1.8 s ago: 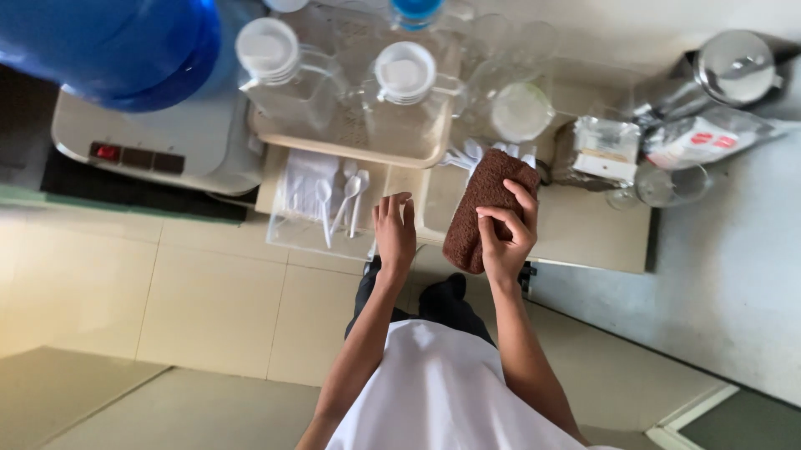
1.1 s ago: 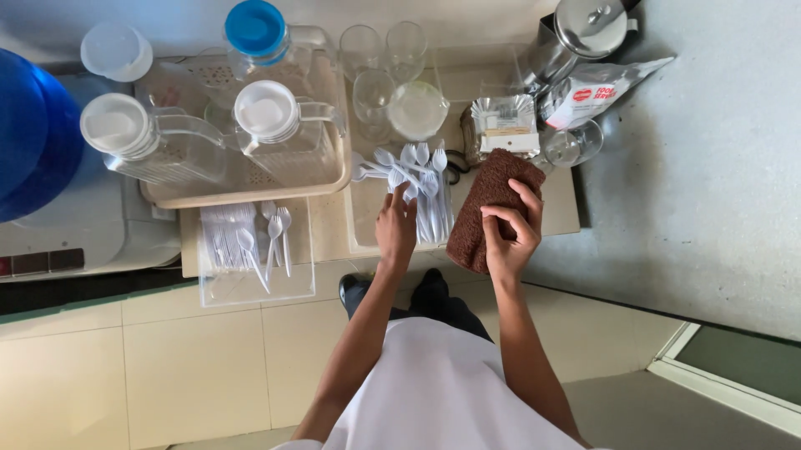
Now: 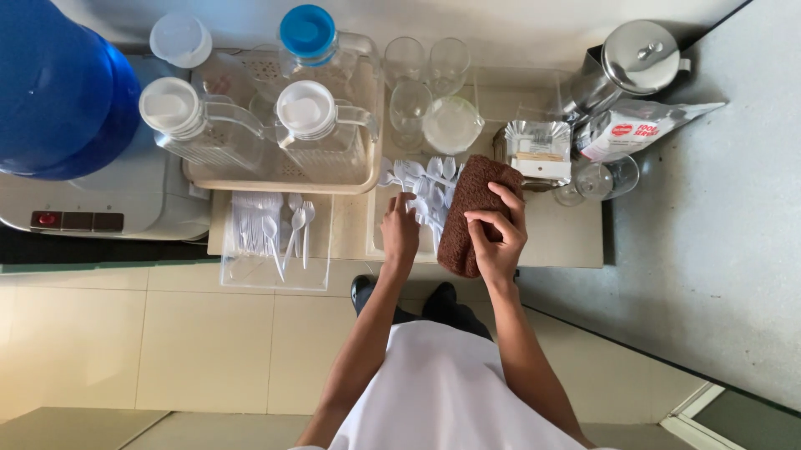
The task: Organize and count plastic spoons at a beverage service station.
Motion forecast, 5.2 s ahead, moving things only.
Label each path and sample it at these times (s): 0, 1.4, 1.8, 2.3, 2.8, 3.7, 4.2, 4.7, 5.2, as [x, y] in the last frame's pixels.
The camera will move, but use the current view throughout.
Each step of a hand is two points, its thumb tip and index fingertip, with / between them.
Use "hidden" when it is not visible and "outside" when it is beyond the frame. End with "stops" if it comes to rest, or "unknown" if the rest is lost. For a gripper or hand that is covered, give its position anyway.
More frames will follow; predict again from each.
brown folded towel: [477, 215] [478, 220] [462, 233] [465, 232] [434, 259] [430, 257] [457, 210] [370, 234] [303, 260]
white plastic spork: [414, 204] [422, 206] [420, 197] [431, 213] [414, 194] [405, 171] [419, 210] [345, 221] [277, 240]
left hand: [412, 211]/[412, 198] [414, 226]/[417, 210] [415, 211]/[420, 215] [421, 229]/[432, 209] [391, 203]/[421, 197] [396, 203]/[402, 189] [403, 240]/[412, 219] [334, 249]/[333, 235] [271, 266]/[267, 256]
right hand: [470, 217]/[469, 214] [473, 218]/[471, 216] [458, 235]/[459, 233] [451, 235]/[450, 234] [429, 270]/[424, 270] [426, 262]/[421, 261] [446, 212]/[440, 209] [364, 240]/[357, 241] [299, 268]/[292, 270]

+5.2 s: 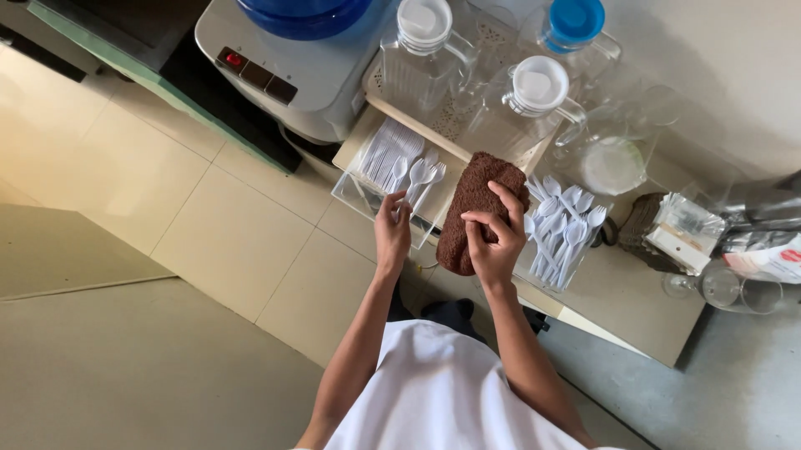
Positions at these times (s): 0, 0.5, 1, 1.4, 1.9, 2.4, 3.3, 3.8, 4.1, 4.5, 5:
brown folded towel: [479, 212] [495, 219] [581, 264] [636, 301] [657, 303] [653, 284] [599, 271] [604, 273] [645, 268] [610, 275] [620, 269]
white plastic spork: [412, 184] [421, 189] [430, 190] stops
white plastic spoon: hidden hidden [525, 238] [525, 238] [534, 239] [550, 232] [563, 223] [576, 226] [579, 236] [571, 225] [571, 231]
left hand: [408, 203]/[406, 192] [417, 210]/[406, 190] [495, 227]/[496, 216] [538, 254]/[544, 241] [549, 262]/[552, 248] [551, 244]/[552, 237] [553, 246]/[574, 232] [573, 233]/[589, 223] [573, 241]/[577, 235] [568, 241]/[581, 237] [571, 246]/[579, 243]
right hand: [468, 217]/[466, 215] [485, 222]/[484, 219] [570, 262]/[572, 260] [623, 295]/[628, 295] [644, 296]/[649, 296] [639, 279]/[643, 279] [591, 273]/[590, 269] [598, 274]/[598, 268] [640, 264]/[644, 261] [613, 276]/[612, 272] [617, 269]/[617, 265]

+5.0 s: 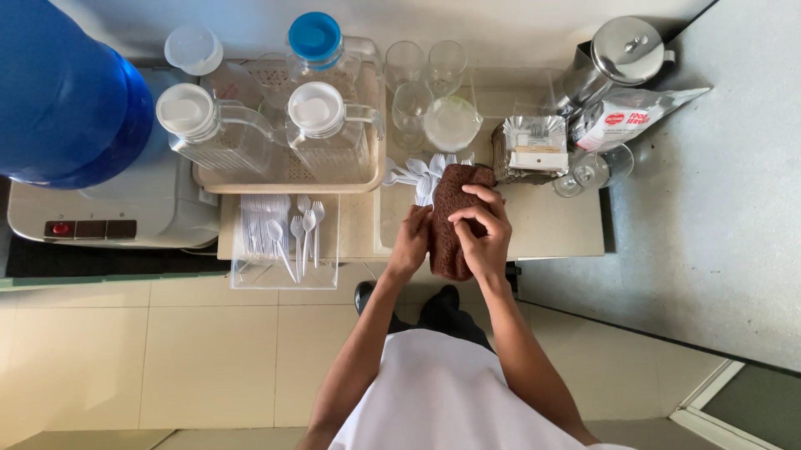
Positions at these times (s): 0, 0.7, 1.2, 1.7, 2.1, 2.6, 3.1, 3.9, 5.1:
brown folded towel: [459, 220] [447, 233] [445, 250] [433, 255] [412, 216] [316, 238] [280, 251] [391, 239] [511, 230]
white plastic spoon: [427, 200] [418, 188] [414, 184] [393, 181] [396, 214] [310, 225] [286, 238] stops
left hand: [430, 215]/[438, 207] [413, 199]/[431, 204] [410, 195]/[425, 182] [390, 198]/[397, 186] [382, 227]/[394, 223] [290, 253]/[277, 238] [256, 266]/[243, 254] [349, 239]/[333, 221] [464, 216]/[459, 203]
right hand: [458, 221]/[454, 219] [449, 233]/[440, 231] [439, 255]/[432, 253] [434, 257]/[430, 253] [404, 224]/[398, 223] [315, 247]/[309, 249] [281, 260]/[273, 263] [385, 246]/[381, 245] [504, 232]/[503, 230]

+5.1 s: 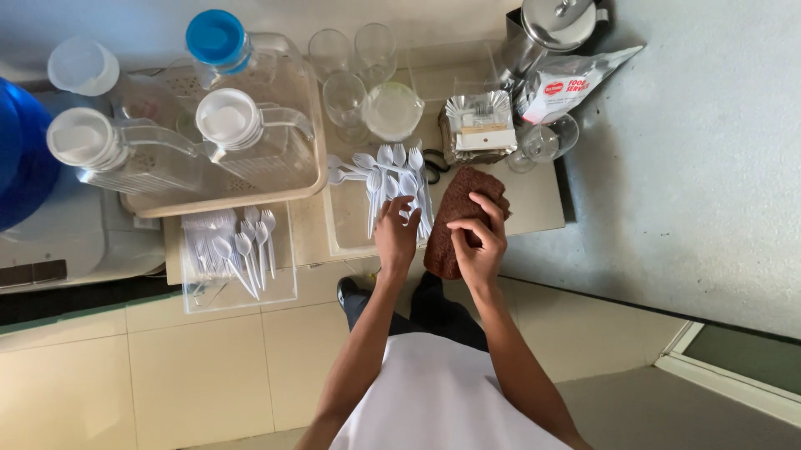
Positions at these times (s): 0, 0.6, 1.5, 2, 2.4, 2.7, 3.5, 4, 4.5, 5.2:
brown folded towel: [461, 222] [460, 210] [399, 230] [382, 244] [378, 230] [366, 235] [380, 262] [374, 260] [374, 224] [280, 266]
white plastic spork: [411, 209] [412, 188] [354, 207] [333, 216] [321, 211] [299, 196] [329, 182] [312, 191] [338, 221] [208, 275]
left hand: [418, 212]/[410, 199] [420, 200]/[407, 187] [363, 223]/[365, 210] [349, 239]/[356, 214] [335, 234]/[340, 207] [323, 207]/[323, 187] [343, 193]/[359, 179] [322, 193]/[347, 183] [345, 218]/[361, 238] [242, 268]/[240, 262]
right hand: [454, 225]/[452, 224] [452, 219]/[449, 215] [394, 239]/[388, 238] [382, 243]/[375, 242] [375, 229]/[370, 230] [370, 239]/[364, 239] [381, 267]/[371, 268] [377, 262]/[367, 259] [371, 225]/[364, 225] [284, 267]/[277, 271]

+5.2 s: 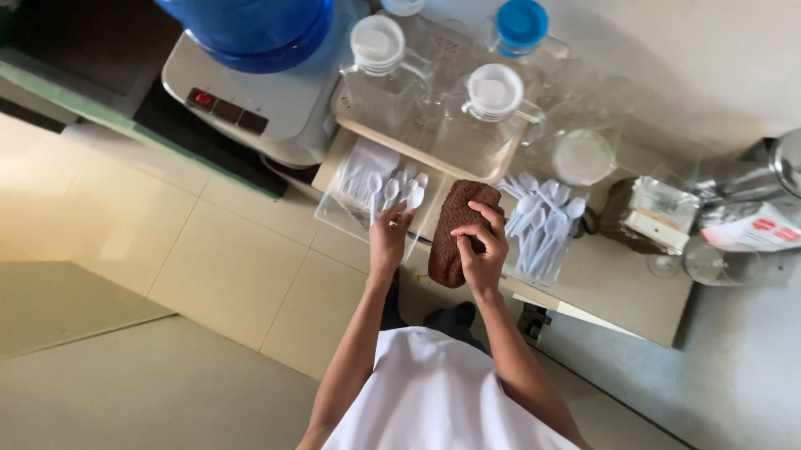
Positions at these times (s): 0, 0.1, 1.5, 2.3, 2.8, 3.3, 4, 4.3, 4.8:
brown folded towel: [461, 231] [448, 233] [587, 289] [566, 264] [564, 275] [586, 270] [551, 281] [586, 257] [549, 282]
white plastic spork: [413, 201] [404, 202] [437, 196] stops
white plastic spork: hidden hidden hidden [540, 229] [544, 226] [553, 227] [539, 205] [542, 223] [542, 208]
left hand: [411, 210]/[406, 203] [403, 210]/[396, 199] [513, 247]/[509, 232] [530, 250]/[542, 237] [522, 252]/[544, 236] [534, 244]/[544, 226] [529, 224]/[539, 226] [529, 234]/[540, 234] [525, 218]/[541, 219]
right hand: [461, 234]/[457, 234] [447, 236]/[442, 235] [585, 290]/[584, 288] [566, 266]/[562, 262] [564, 270]/[562, 269] [589, 273]/[586, 273] [547, 283]/[544, 285] [584, 261]/[580, 260] [544, 281]/[543, 280]

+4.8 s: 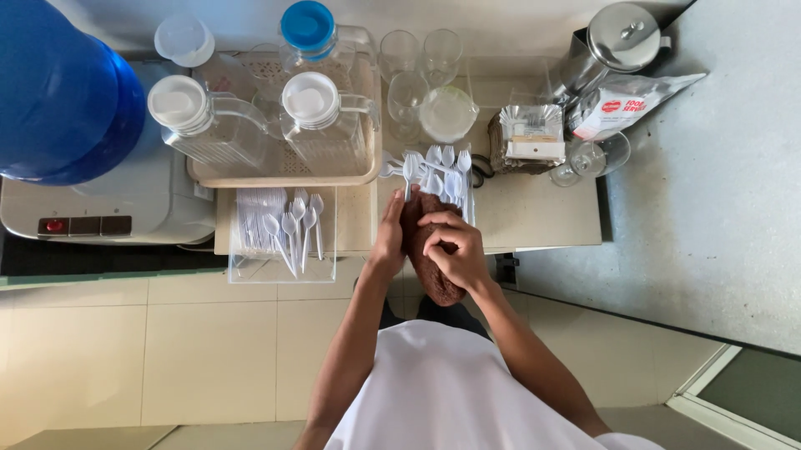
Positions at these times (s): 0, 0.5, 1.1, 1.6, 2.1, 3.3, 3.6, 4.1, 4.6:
brown folded towel: [436, 246] [437, 225] [364, 235] [295, 252] [333, 252] [519, 245] [521, 244] [477, 239] [456, 231]
white plastic spork: [409, 177] [392, 189] [318, 216] [265, 245] [280, 240] hidden hidden hidden hidden
left hand: [397, 195]/[415, 187] [394, 203]/[396, 202] [322, 228]/[326, 227] [269, 254]/[266, 255] [293, 249]/[278, 237] [458, 226]/[446, 216] [446, 221]/[443, 217] [436, 221]/[444, 206] [428, 214]/[432, 219]
right hand: [430, 247]/[429, 247] [434, 226]/[432, 227] [366, 237]/[362, 239] [301, 251]/[294, 255] [336, 252]/[330, 254] [520, 245]/[517, 245] [522, 245]/[519, 243] [478, 244]/[474, 241] [457, 234]/[453, 234]

